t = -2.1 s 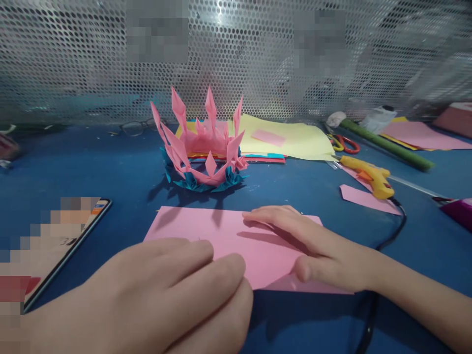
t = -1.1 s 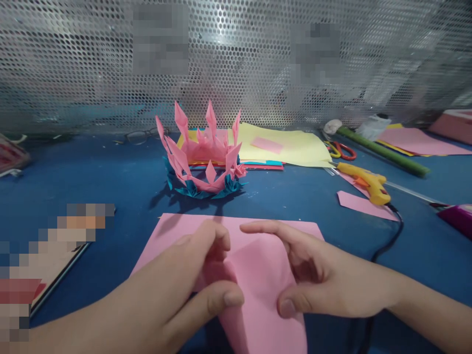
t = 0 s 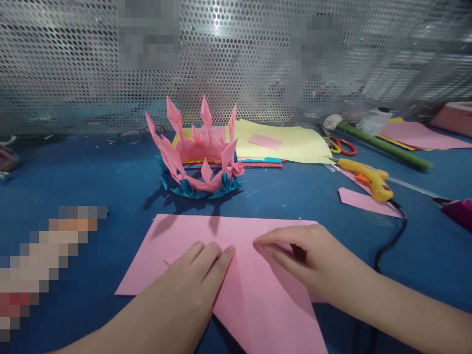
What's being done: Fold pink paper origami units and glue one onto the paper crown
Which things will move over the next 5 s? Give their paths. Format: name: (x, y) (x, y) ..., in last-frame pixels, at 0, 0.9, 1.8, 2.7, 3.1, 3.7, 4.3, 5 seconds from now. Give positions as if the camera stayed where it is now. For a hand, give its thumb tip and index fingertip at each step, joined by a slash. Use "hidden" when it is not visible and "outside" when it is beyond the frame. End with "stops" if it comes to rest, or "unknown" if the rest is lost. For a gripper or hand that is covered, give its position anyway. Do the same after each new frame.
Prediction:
pink origami paper with diagonal fold: (229, 287) (228, 290) (227, 258) (224, 257) (224, 253) (228, 255) (231, 261) (233, 261)
small pink rectangular paper offcut: (279, 307) (273, 305) (278, 300) (275, 268) (270, 249) (269, 247) (276, 248) (280, 245)
left hand: (189, 301)/(228, 257) (210, 305)/(232, 266) (215, 293)/(241, 271) (190, 302)/(236, 270) (192, 283)/(235, 256) (198, 289)/(241, 265) outside/(254, 279) outside/(256, 284)
right hand: (266, 246)/(251, 256) (264, 255)/(248, 270) (270, 244)/(254, 252) (274, 246)/(258, 250) (269, 250)/(257, 250) (274, 245)/(260, 247) (278, 242)/(267, 243) (278, 253)/(265, 237)

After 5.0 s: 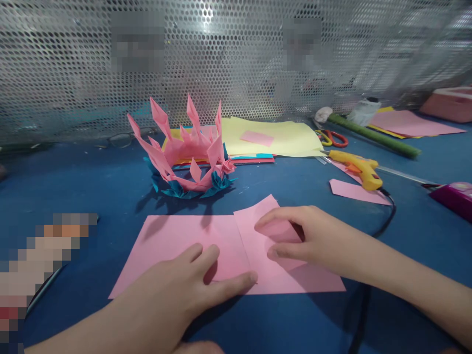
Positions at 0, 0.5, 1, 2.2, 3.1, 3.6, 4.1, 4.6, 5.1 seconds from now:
pink origami paper with diagonal fold: (226, 258) (227, 260) (223, 261) (210, 254) (204, 264) (198, 267) (197, 266) (207, 261) (195, 251)
small pink rectangular paper offcut: (267, 239) (271, 235) (321, 172) (325, 177) stops
left hand: (221, 353)/(249, 279) outside/(253, 283) (233, 322)/(241, 266) (234, 321)/(246, 278) (188, 323)/(214, 293) unknown
right hand: (269, 248)/(256, 232) (274, 246)/(259, 229) (320, 175)/(314, 163) (232, 267)/(222, 259) (229, 271)/(222, 255) (231, 268)/(223, 258) (230, 267)/(221, 253) (239, 252)/(219, 237) (214, 239)/(199, 227)

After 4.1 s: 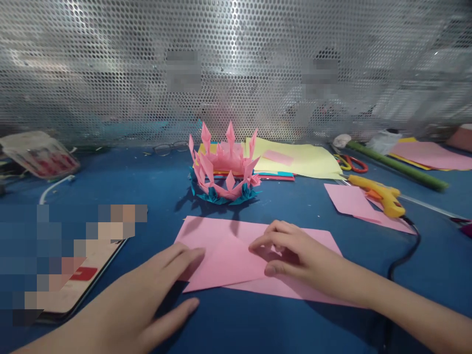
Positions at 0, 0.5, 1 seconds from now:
pink origami paper with diagonal fold: (229, 262) (238, 259) (231, 247)
left hand: (192, 294)/(204, 255) (222, 279)/(235, 229) (213, 261)/(227, 214)
right hand: (259, 266)/(250, 254) (265, 255)/(248, 240) (247, 239)/(234, 227)

